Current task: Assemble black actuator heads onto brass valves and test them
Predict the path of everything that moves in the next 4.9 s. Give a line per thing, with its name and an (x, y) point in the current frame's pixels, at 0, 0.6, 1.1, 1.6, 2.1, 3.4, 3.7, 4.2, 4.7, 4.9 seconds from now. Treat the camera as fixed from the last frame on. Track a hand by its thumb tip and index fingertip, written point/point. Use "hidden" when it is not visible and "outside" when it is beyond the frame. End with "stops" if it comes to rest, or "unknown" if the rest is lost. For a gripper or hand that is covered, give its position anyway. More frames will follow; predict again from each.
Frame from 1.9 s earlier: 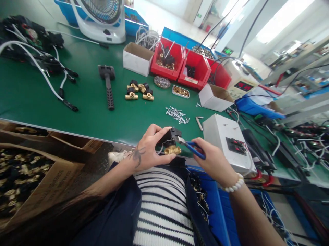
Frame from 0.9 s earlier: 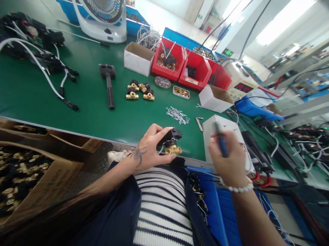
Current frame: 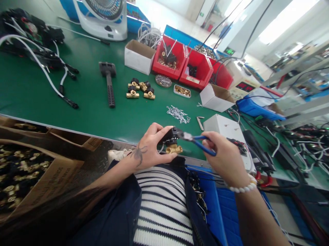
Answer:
blue-handled cutting pliers: (195, 140) (184, 149) (191, 146) (225, 141) (266, 142) (189, 146) (244, 149) (188, 145) (198, 141) (222, 145)
left hand: (175, 153)/(175, 127) (176, 153)/(170, 142) (176, 153)/(170, 141) (176, 152)/(169, 141) (176, 152)/(169, 141) (176, 152)/(174, 130) stops
right hand: (201, 144)/(197, 140) (177, 152)/(172, 139) (202, 148)/(198, 143) (212, 142)/(213, 137) (218, 140)/(218, 135) (204, 145)/(201, 141) (213, 142)/(212, 136) (204, 144)/(198, 141) (207, 141)/(203, 136) (209, 141)/(206, 136)

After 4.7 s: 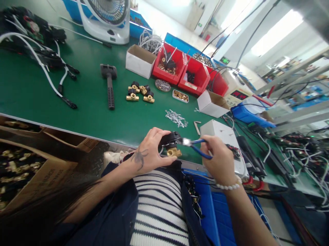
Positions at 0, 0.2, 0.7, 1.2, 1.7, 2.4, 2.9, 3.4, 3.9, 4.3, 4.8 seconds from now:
blue-handled cutting pliers: (195, 145) (217, 150) (185, 148) (194, 142) (186, 143) hidden hidden (197, 146) stops
black actuator with brass valve: (172, 143) (172, 143) (171, 142) (171, 142) (169, 141) (187, 151) (181, 151) (181, 155) (184, 158) (187, 159) (185, 157)
left hand: (174, 155)/(172, 133) (174, 156)/(172, 133) (174, 155)/(172, 133) (174, 156)/(172, 133) (172, 154)/(170, 131) (181, 155)/(181, 156) (182, 143)/(177, 136) (185, 145)/(179, 146) (185, 146)/(184, 147) (186, 145)/(191, 150) (190, 161)/(183, 145)
right hand: (204, 145)/(200, 141) (205, 145)/(203, 140) (198, 149)/(193, 145) (201, 145)/(196, 140) (182, 146)/(189, 140) (191, 155)/(194, 140) (191, 151)/(186, 137) (218, 126)/(218, 125) (221, 124)/(219, 126) (223, 123)/(220, 125) (223, 122)/(220, 126)

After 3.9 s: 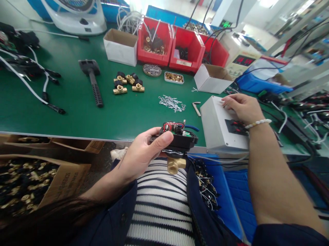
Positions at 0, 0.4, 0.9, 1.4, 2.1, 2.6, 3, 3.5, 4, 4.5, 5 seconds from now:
black actuator with brass valve: (177, 143) (179, 144) (178, 142) (179, 142) (176, 138) (176, 137) (174, 134) (174, 137) stops
left hand: (174, 130)/(178, 131) (174, 128)/(184, 133) (182, 145)/(177, 129) (182, 141)/(177, 130) (169, 126)/(181, 129) (168, 125)/(180, 130) (163, 122)/(170, 118) (159, 125)/(178, 130) (160, 126)/(180, 122) stops
right hand: (223, 99)/(222, 102) (225, 97)/(222, 101) (226, 97)/(223, 101) (228, 96)/(225, 104) (229, 95)/(225, 104) (227, 94)/(224, 105) (226, 91)/(225, 104) (229, 89)/(224, 103) (228, 91)/(225, 102) (227, 93)/(225, 102) (228, 95)/(225, 102)

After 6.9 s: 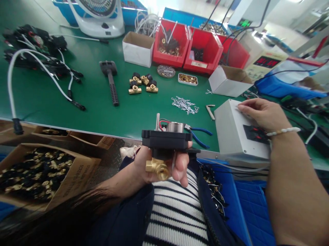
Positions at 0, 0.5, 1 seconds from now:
left hand: (179, 133)/(192, 144) (178, 142)/(192, 146) (177, 129)/(195, 147)
right hand: (237, 108)/(237, 107) (243, 102)/(241, 107) (244, 100)/(241, 107)

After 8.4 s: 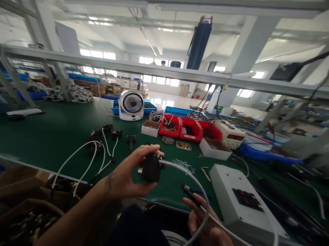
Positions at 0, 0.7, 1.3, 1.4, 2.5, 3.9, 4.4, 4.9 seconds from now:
black actuator head with cable: (151, 167) (158, 169) (158, 169) (158, 169) (158, 169) (183, 199) (186, 202) (190, 206)
white test cable with black connector: (198, 203) (219, 215) (209, 216) (206, 218) (223, 227) hidden hidden hidden
left hand: (153, 182)/(159, 147) (141, 171)/(147, 167) (170, 202)/(169, 207) (182, 219)/(183, 214) (192, 219)/(194, 216) (194, 235)/(189, 182) (199, 242)/(192, 183) (197, 245)/(192, 187)
right hand: (219, 226)/(196, 195) (209, 216)/(212, 209) (203, 216)/(205, 212) (199, 217)/(202, 213) (239, 225)/(224, 220) (229, 170)/(227, 177) stops

